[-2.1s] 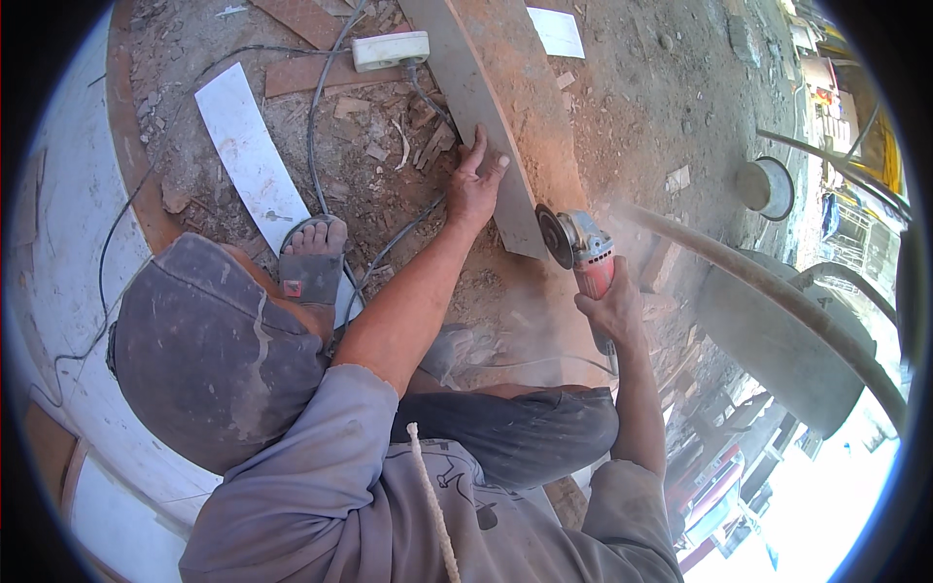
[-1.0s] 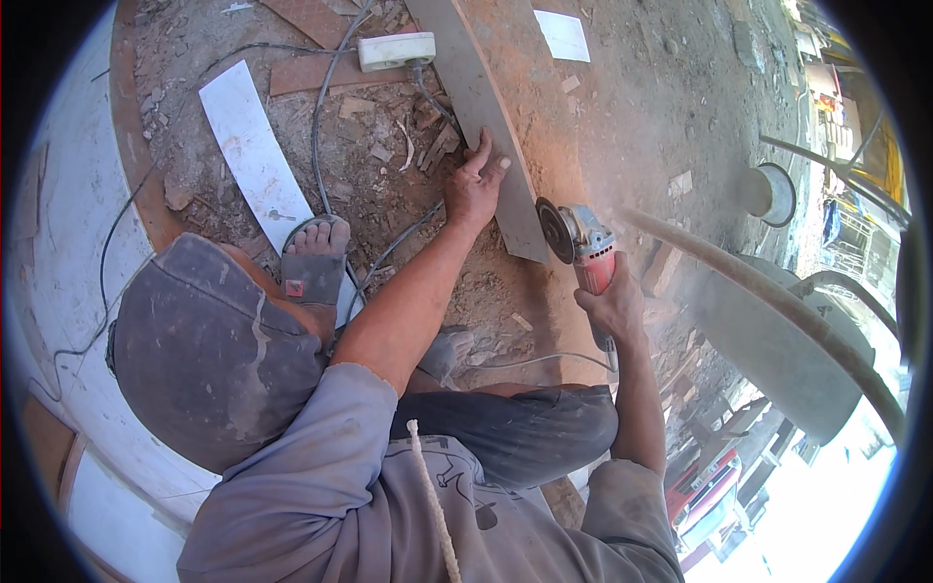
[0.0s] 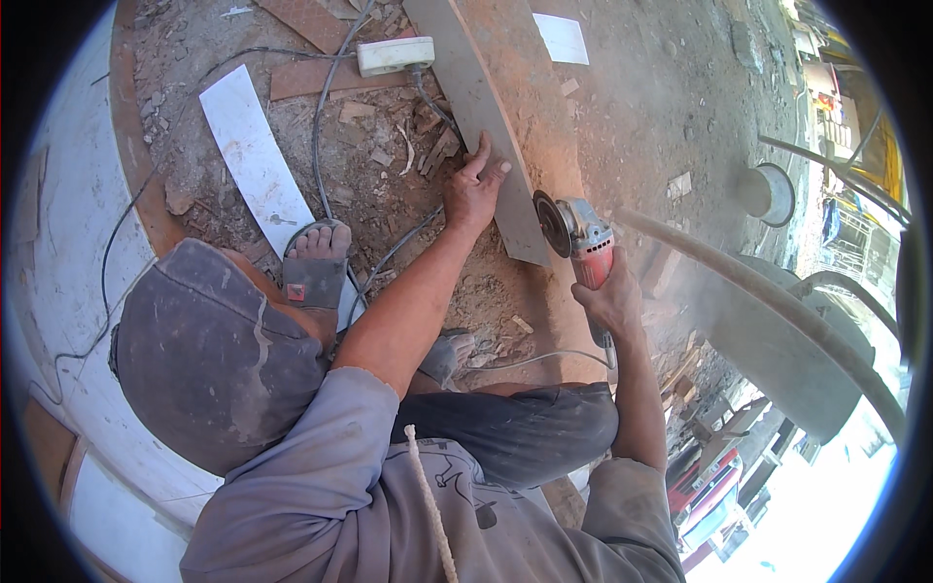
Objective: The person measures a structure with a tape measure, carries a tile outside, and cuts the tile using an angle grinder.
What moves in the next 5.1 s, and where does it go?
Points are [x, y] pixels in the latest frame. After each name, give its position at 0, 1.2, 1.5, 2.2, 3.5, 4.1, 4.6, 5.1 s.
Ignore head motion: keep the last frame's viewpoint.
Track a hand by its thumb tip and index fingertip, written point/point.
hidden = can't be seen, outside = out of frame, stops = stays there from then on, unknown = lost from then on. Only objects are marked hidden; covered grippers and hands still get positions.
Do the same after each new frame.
red angle grinder: [586, 243] [582, 249] [584, 256] [583, 273] [616, 303] [598, 299] [594, 290] [590, 280]
long beige tile: [480, 122] [477, 119] [479, 123] [481, 122] [485, 148] [490, 160] [490, 151] [493, 150]
left hand: [509, 164]/[487, 134] [506, 163]/[483, 134] [506, 167]/[482, 138] [500, 173]/[479, 142] [530, 216]/[484, 170] [509, 203]/[488, 167] stops
right hand: [582, 286]/[608, 261] [581, 291]/[604, 265] [580, 298]/[603, 274] [580, 314]/[603, 285] [598, 341]/[627, 316] [592, 339]/[615, 312] [594, 330]/[611, 303] [592, 323]/[611, 298]

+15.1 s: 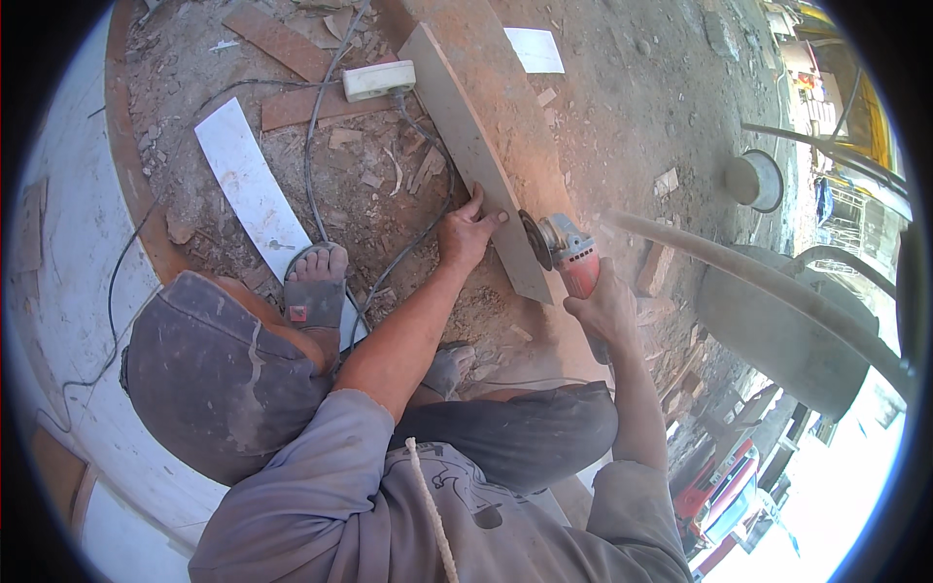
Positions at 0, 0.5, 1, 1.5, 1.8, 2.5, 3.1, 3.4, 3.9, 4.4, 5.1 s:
red angle grinder: [574, 258] [575, 251] [576, 256] [574, 247] [575, 251] [575, 247] [571, 245] [570, 239] stops
right hand: [576, 302]/[598, 278] [575, 296]/[599, 267] [577, 300]/[599, 273] [576, 292]/[598, 267] [574, 297]/[597, 268] [578, 291]/[599, 262] [576, 287]/[596, 261] [570, 285]/[595, 254] [573, 282]/[594, 256] [573, 280]/[592, 253] [572, 275]/[592, 248]

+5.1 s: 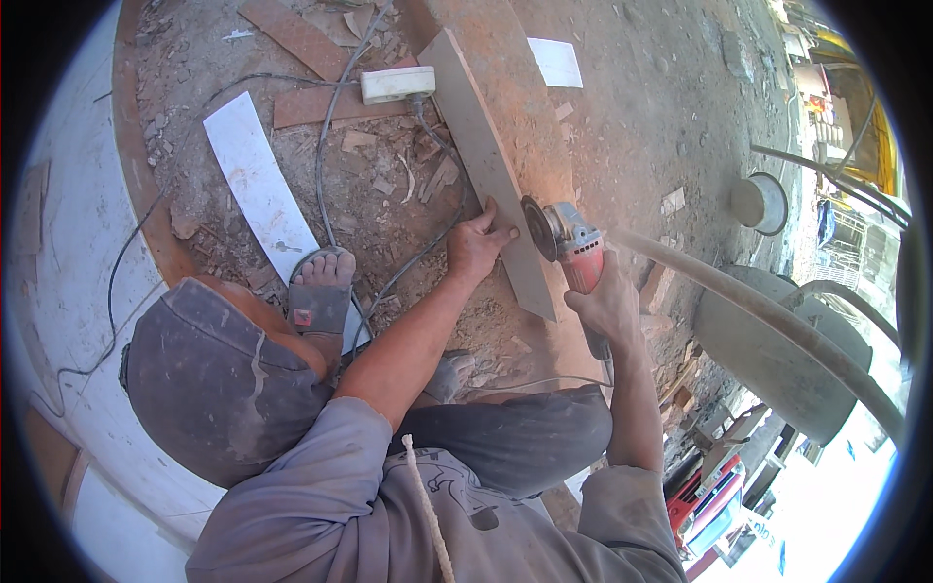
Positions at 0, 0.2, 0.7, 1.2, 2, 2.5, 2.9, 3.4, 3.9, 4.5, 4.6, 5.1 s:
red angle grinder: [579, 252] [574, 248] [575, 259] [575, 256] [573, 250] [573, 248] [573, 246] [574, 243] [573, 238] stops

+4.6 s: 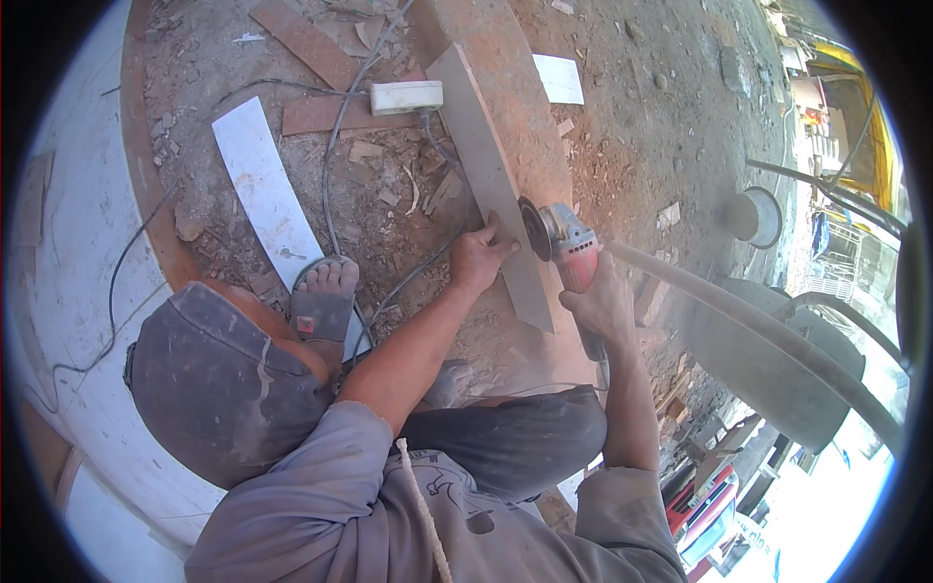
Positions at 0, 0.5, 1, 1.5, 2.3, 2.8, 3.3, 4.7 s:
red angle grinder: [573, 252] [570, 252] [570, 248] [571, 247] [570, 244] [570, 240] [567, 238] [565, 232]
right hand: [570, 294]/[596, 264] [569, 295]/[595, 264] [567, 293]/[592, 264] [570, 290]/[594, 261] [569, 286]/[592, 256] [568, 283]/[591, 254] [566, 281]/[591, 253] [564, 275]/[589, 245]

